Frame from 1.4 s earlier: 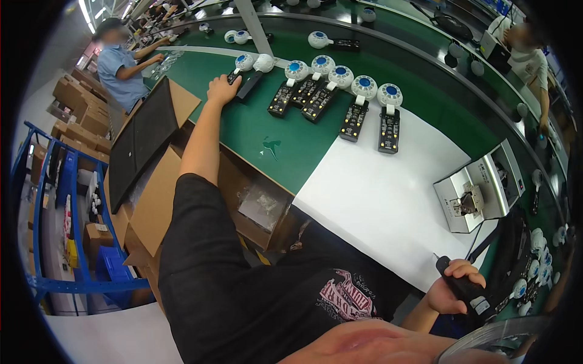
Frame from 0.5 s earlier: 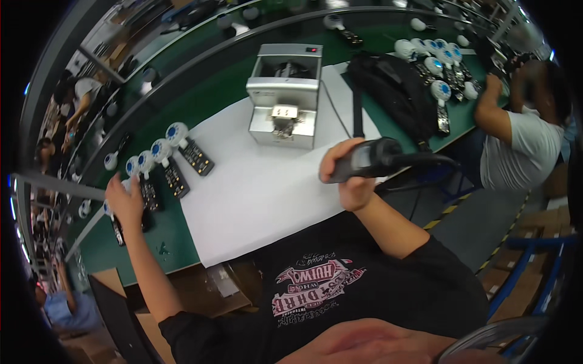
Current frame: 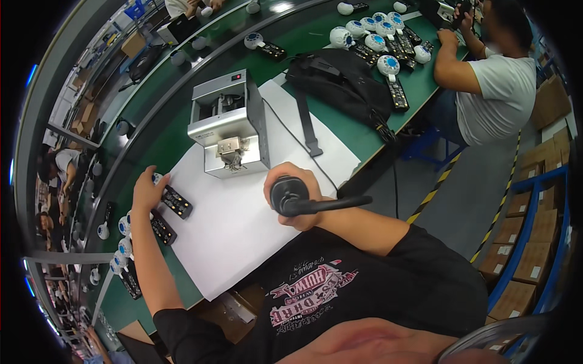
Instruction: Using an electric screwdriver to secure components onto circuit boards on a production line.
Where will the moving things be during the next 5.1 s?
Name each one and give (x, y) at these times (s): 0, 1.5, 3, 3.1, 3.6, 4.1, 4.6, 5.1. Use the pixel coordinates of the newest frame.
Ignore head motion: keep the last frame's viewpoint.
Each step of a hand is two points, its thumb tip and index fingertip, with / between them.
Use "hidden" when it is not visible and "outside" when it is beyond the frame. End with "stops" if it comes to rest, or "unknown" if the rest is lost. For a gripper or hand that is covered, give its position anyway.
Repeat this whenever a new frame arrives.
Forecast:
black electric screwdriver: (290, 196) (219, 172) (213, 193) (213, 193) (225, 150) (256, 170) (253, 168) (205, 149)
white-headed mini fan with exposed circuit board: (170, 196) (227, 207) (224, 207) (224, 207) (225, 204) (216, 199) stops
left hand: (165, 178)/(152, 167) (229, 192)/(214, 180) (225, 192)/(211, 179) (225, 192)/(211, 179) (225, 191)/(212, 180) (215, 184)/(202, 174) stops
right hand: (270, 228)/(266, 179) (255, 171)/(185, 152) (253, 200)/(176, 175) (253, 200)/(176, 176) (275, 162)/(188, 127) (303, 175)/(225, 142) (295, 164)/(222, 147) (222, 165)/(189, 109)

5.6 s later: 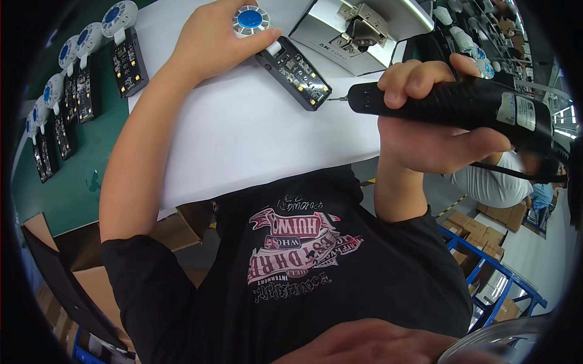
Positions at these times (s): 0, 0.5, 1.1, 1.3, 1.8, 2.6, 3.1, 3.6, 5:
black electric screwdriver: (448, 105) (433, 109) (441, 96) (439, 97) (441, 89) (439, 79) (441, 82) (445, 94) (408, 110)
white-headed mini fan with exposed circuit board: (282, 58) (282, 60) (282, 58) (281, 59) (280, 58) (273, 51) (273, 50) hidden outside
right hand: (503, 168)/(464, 52) (490, 172)/(447, 57) (490, 159)/(451, 49) (487, 147)/(450, 48) (490, 146)/(438, 48) (466, 107)/(414, 31) (475, 119)/(422, 27) (474, 145)/(440, 38) (448, 135)/(423, 83)

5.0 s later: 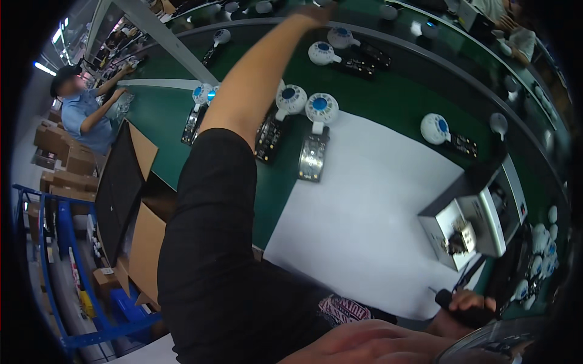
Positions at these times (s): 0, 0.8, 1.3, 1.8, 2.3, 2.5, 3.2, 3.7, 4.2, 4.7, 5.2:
black electric screwdriver: (466, 311) (483, 318) (482, 337) (486, 329) (483, 332) (475, 338) (475, 331) (521, 311) (486, 312) (482, 301) (521, 281)
white-headed mini fan with exposed circuit board: (316, 137) (316, 137) (376, 154) (352, 126) (349, 139) stops
white-headed mini fan with exposed circuit board: (217, 45) (232, 22) (366, 148) (335, 130) (324, 139) stops
white-headed mini fan with exposed circuit board: (498, 135) (498, 135) (498, 135) (498, 135) (460, 110) (454, 105) (397, 259) (409, 269) stops
left hand: (333, 13)/(323, 18) (238, 33)/(228, 31) (392, 160)/(367, 140) (350, 158)/(327, 121) (465, 113)/(445, 77) (457, 108)/(434, 74) (405, 217)/(412, 179) (419, 246)/(422, 206) (427, 247)/(426, 211) (424, 247)/(427, 211) (422, 243)/(423, 208)
right hand: (476, 339)/(490, 295) (486, 347)/(495, 302) (471, 360)/(494, 306) (481, 354)/(497, 305) (477, 355)/(492, 308) (465, 361)/(488, 316) (455, 348)/(489, 296) (513, 353)/(547, 278) (497, 351)/(511, 278) (488, 339)/(491, 277) (531, 317)/(541, 285)

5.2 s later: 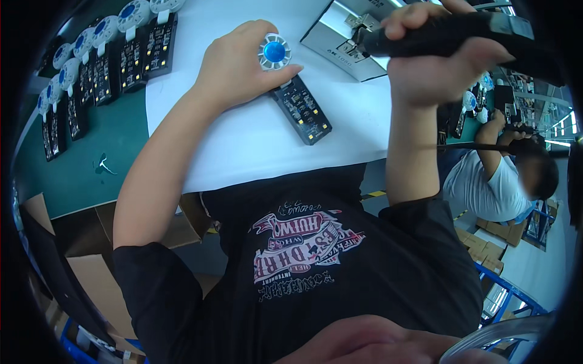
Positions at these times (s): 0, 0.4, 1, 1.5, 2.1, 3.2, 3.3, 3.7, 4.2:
black electric screwdriver: (448, 36) (411, 73) (421, 49) (455, 78) (427, 88) (425, 98) (419, 99) (440, 91) (445, 143)
white-headed mini fan with exposed circuit board: (293, 91) (297, 94) (287, 91) (287, 72) (285, 74) (284, 73) (283, 74) (280, 70) outside
left hand: (294, 69)/(272, 37) (300, 67)/(282, 33) (294, 66)/(271, 38) (279, 50)/(254, 25) (281, 46)/(254, 24) (283, 44)/(255, 25) (283, 44)/(254, 25) (273, 51)/(245, 25) outside
right hand: (496, 81)/(481, 22) (484, 125)/(402, 8) (491, 74)/(395, 1) (508, 128)/(462, 36) (481, 136)/(421, 46) (478, 150)/(420, 49) (473, 151)/(414, 50) (485, 143)/(436, 55) (453, 176)/(447, 117)

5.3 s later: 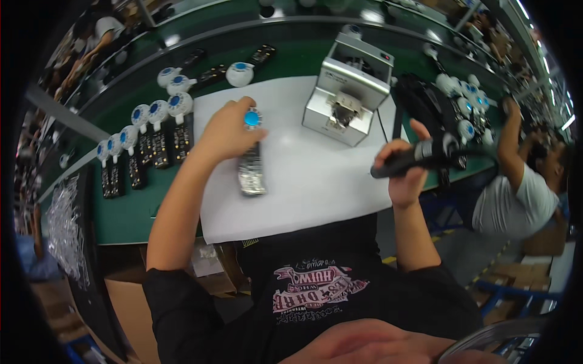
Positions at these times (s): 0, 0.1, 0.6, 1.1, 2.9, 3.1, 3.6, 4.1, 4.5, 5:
black electric screwdriver: (414, 157) (410, 146) (396, 87) (385, 126) (390, 106) (397, 91) (397, 138) (383, 136) (391, 82) (388, 144)
white-headed mini fan with exposed circuit board: (251, 150) (295, 157) (314, 159) (313, 159) (302, 157) (304, 157) (300, 152) (298, 150) (295, 148) (293, 148)
left hand: (260, 127)/(251, 104) (289, 138)/(277, 114) (311, 146)/(297, 121) (313, 144)/(297, 118) (301, 142)/(289, 120) (304, 142)/(292, 118) (298, 136)/(284, 112) (296, 135)/(283, 113) (290, 133)/(277, 112) (291, 131)/(277, 109)
right hand: (419, 172)/(409, 120) (425, 157)/(403, 115) (446, 102)/(394, 60) (435, 138)/(374, 92) (445, 127)/(373, 72) (443, 108)/(396, 55) (444, 158)/(383, 107) (427, 155)/(361, 116) (439, 101)/(386, 60) (440, 162)/(371, 111)

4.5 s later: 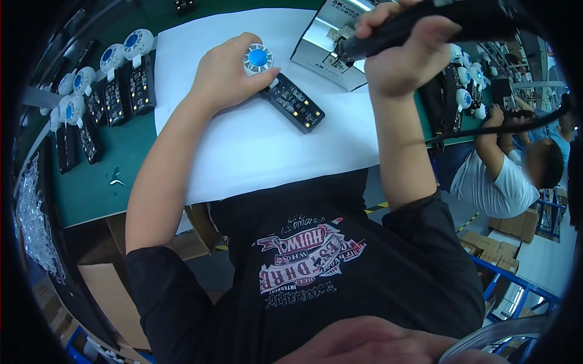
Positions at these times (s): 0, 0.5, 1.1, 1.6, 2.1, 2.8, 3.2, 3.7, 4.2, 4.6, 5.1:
black electric screwdriver: (424, 27) (411, 97) (439, 116) (422, 167) (436, 128) (410, 47) (372, 45) (439, 48) (379, 52) (363, 47) (426, 34)
white-headed mini fan with exposed circuit board: (283, 88) (282, 89) (262, 74) outside outside hidden hidden hidden hidden hidden hidden
white-headed mini fan with exposed circuit board: hidden hidden (138, 6) (126, 17) (216, 25) (282, 95) (272, 93) (284, 95) (281, 95) (285, 94) (282, 84)
left hand: (273, 73)/(257, 49) (274, 70)/(259, 45) (251, 53)/(229, 30) (145, 7)/(134, 6) (211, 57)/(181, 23) (297, 70)/(276, 42) (294, 70)/(278, 44) (290, 71)/(274, 44) (292, 70)/(276, 44) (295, 70)/(278, 48) (284, 62)/(263, 39)
right hand: (477, 66)/(422, 3) (467, 131)/(398, 53) (470, 141)/(436, 85) (417, 200)/(411, 138) (456, 158)/(428, 97) (477, 57)/(407, 4) (446, 61)/(360, 4) (478, 50)/outside (442, 57)/(354, 12) (422, 78)/(356, 33) (471, 43)/(415, 1)

